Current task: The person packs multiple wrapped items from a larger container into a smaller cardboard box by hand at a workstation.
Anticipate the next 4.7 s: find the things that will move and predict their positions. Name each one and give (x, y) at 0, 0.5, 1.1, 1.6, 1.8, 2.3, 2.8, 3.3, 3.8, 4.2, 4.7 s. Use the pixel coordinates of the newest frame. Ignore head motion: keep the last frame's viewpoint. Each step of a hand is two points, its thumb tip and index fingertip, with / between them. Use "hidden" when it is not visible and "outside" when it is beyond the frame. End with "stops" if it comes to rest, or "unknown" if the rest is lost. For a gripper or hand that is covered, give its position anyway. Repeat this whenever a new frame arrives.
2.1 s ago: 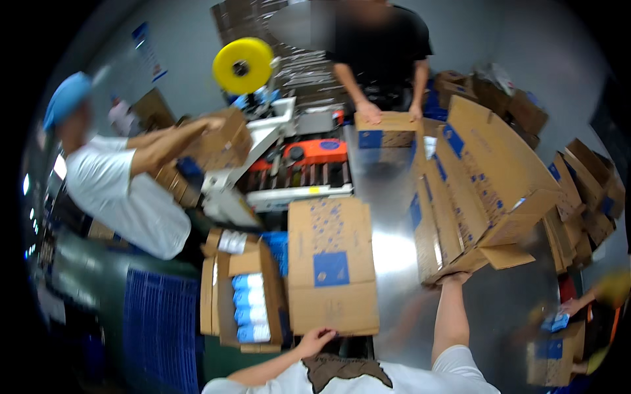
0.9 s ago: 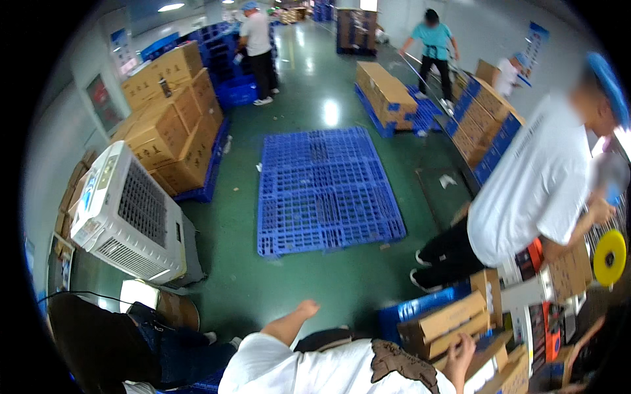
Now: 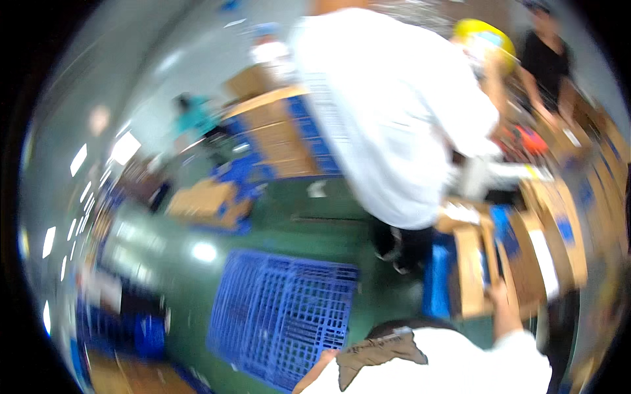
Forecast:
open cardboard box of wipes packs: (475, 268) (486, 275) (483, 273) (477, 276) (476, 277) (480, 274) (475, 275) (480, 273) stops
blue and white wipes pack: hidden (495, 283) (495, 283) (495, 283) (495, 283) (481, 289) (495, 283) (509, 280) (451, 381) outside (473, 341)
left hand: (337, 346)/(337, 348) (391, 279)/(388, 276) (475, 241)/(474, 228) (462, 249)/(469, 234) (460, 239)/(461, 237) (463, 249)/(467, 219) (459, 255)/(456, 237) (498, 284)/(498, 276) (456, 383)/(459, 368) outside/(445, 391) (460, 343)/(475, 327)
right hand: (486, 288)/(493, 278) (506, 298)/(506, 299) (464, 301)/(464, 303) (466, 303)/(468, 309) (475, 317)/(475, 321) (487, 295)/(489, 293) (485, 294)/(488, 289) (494, 318)/(506, 315) (452, 390)/(444, 380) outside (475, 353)/(478, 346)

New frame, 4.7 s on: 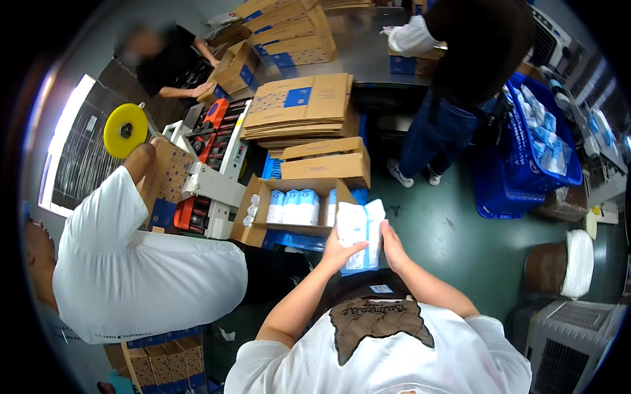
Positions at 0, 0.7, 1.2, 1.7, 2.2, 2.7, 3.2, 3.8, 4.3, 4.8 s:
blue and white wipes pack: (359, 234) (273, 224) (276, 229) (306, 195) (326, 207) (326, 207) (344, 216) (335, 207) stops
blue and white wipes pack: (331, 208) (331, 208) (321, 210) (373, 151) (440, 198) (441, 198) (426, 207) (387, 172) (411, 181) (348, 166)
left hand: (365, 244)/(352, 225) (274, 222)/(270, 220) (278, 228)/(269, 226) (317, 204)/(291, 198) (332, 223)/(311, 210) (330, 212)/(320, 198) (348, 224)/(350, 227) (392, 179)/(381, 175) (415, 185)/(400, 185) (370, 179)/(350, 171)
right hand: (381, 224)/(377, 218) (345, 229)/(340, 223) (335, 219)/(327, 220) (381, 182)/(400, 164) (441, 215)/(457, 207) (443, 211)/(454, 206) (433, 218)/(442, 210) (399, 180)/(403, 180) (422, 187)/(419, 190) (382, 166)/(370, 171)

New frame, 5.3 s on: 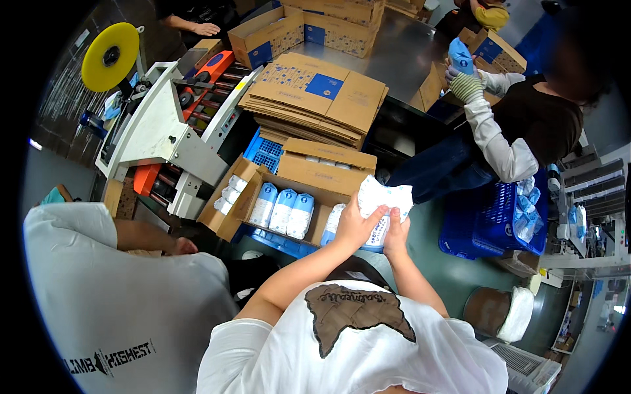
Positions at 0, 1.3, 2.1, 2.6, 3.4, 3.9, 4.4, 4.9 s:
blue and white wipes pack: (383, 210) (347, 217) (315, 215) (319, 209) (327, 212) (322, 222) (325, 225) (327, 227)
blue and white wipes pack: (301, 216) (301, 216) (301, 216) (301, 216) (301, 216) (301, 216) (303, 218) (286, 204)
left hand: (384, 208)/(369, 194) (349, 215)/(335, 200) (314, 231)/(304, 211) (322, 219)/(311, 201) (331, 223)/(317, 202) (308, 223)/(308, 217) (310, 217)/(300, 211) (290, 204)/(283, 206)
right hand: (394, 209)/(389, 200) (356, 211)/(362, 200) (334, 232)/(353, 213) (341, 244)/(357, 212) (334, 249)/(338, 246) (322, 219)/(337, 206) (316, 229)/(339, 202) (316, 230)/(338, 203)

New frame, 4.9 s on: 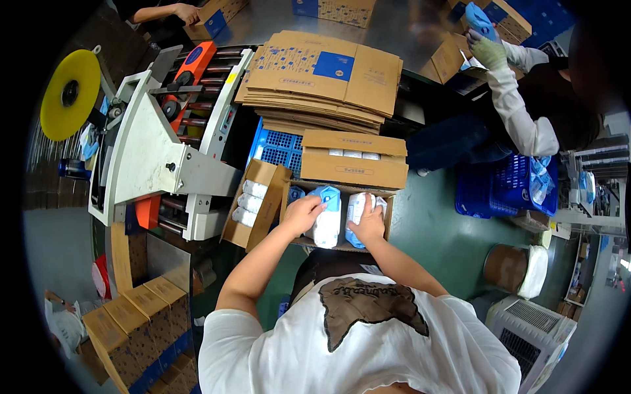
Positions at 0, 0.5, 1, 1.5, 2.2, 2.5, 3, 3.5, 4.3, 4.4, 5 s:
blue and white wipes pack: (359, 219) (350, 208) (357, 214) (366, 221) (366, 221) (359, 209) (352, 208) (357, 210) (362, 217) stops
blue and white wipes pack: (326, 216) (305, 224) (432, 240) (467, 250) (446, 233) (344, 223) (340, 205) (334, 204) (348, 220) (352, 221) (344, 216)
left hand: (323, 208)/(315, 210) (273, 202)/(283, 195) (398, 255)/(399, 232) (454, 245)/(446, 226) (438, 239)/(430, 211) (338, 217)/(317, 200) (339, 217)/(321, 194) (335, 215)/(316, 196) (329, 213)/(315, 205) (332, 211)/(314, 206) (303, 214)/(295, 220)
right hand: (350, 225)/(369, 194) (336, 226)/(338, 220) (437, 225)/(411, 209) (458, 244)/(452, 238) (450, 227)/(432, 216) (360, 220)/(352, 212) (336, 226)/(337, 209) (341, 219)/(341, 210) (342, 213)/(366, 197) (349, 214)/(372, 198) (336, 211)/(360, 196)

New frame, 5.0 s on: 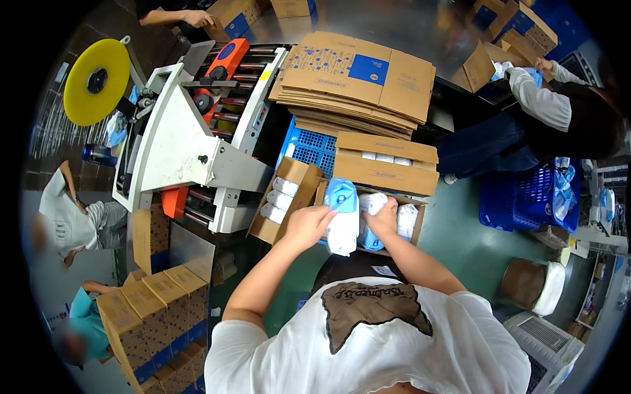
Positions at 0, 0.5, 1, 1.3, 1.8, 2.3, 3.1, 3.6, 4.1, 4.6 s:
blue and white wipes pack: (373, 219) (360, 213) (372, 219) stops
blue and white wipes pack: (341, 216) (273, 223) (283, 234) (363, 220) (482, 268) (513, 270) (424, 275) (425, 263) (417, 245) (419, 244)
left hand: (334, 215)/(326, 220) (257, 229)/(262, 229) (260, 238)/(263, 226) (341, 208)/(343, 200) (491, 263)/(481, 249) (520, 272)/(513, 253) (433, 269)/(422, 254) (414, 243)/(409, 240) (337, 211)/(328, 199) (339, 215)/(329, 189)
right hand: (365, 214)/(389, 200) (348, 227)/(350, 220) (346, 219)/(349, 219) (380, 212)/(370, 206) (489, 266)/(487, 264) (520, 275)/(514, 262) (432, 274)/(433, 266) (438, 260)/(432, 255) (433, 241)/(423, 235) (435, 243)/(424, 235)

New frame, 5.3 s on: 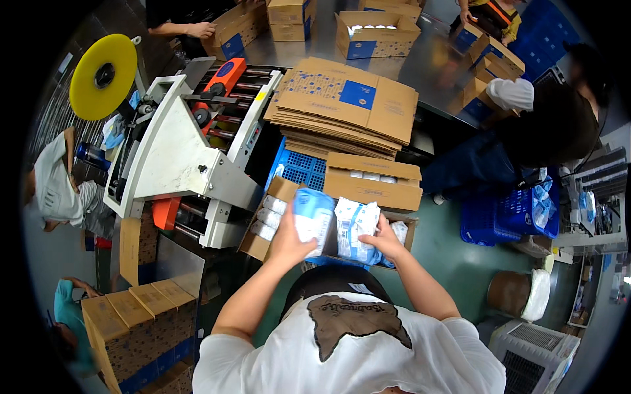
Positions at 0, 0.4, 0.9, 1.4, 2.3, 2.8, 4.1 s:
blue and white wipes pack: (357, 230) (340, 232) (349, 227) (341, 229) stops
blue and white wipes pack: (312, 221) (254, 250) (261, 254) (386, 272) (446, 303) (431, 272) (323, 229)
left hand: (311, 240)/(288, 202) (257, 259)/(235, 242) (263, 265)/(244, 245) (362, 274)/(387, 277) (457, 293)/(445, 283) (428, 270)/(422, 254) (311, 237)/(309, 231)
right hand: (359, 238)/(368, 215) (337, 231)/(353, 217) (323, 235)/(323, 223) (402, 246)/(381, 242) (457, 299)/(453, 298) (422, 282)/(438, 262) (383, 233)/(389, 226)

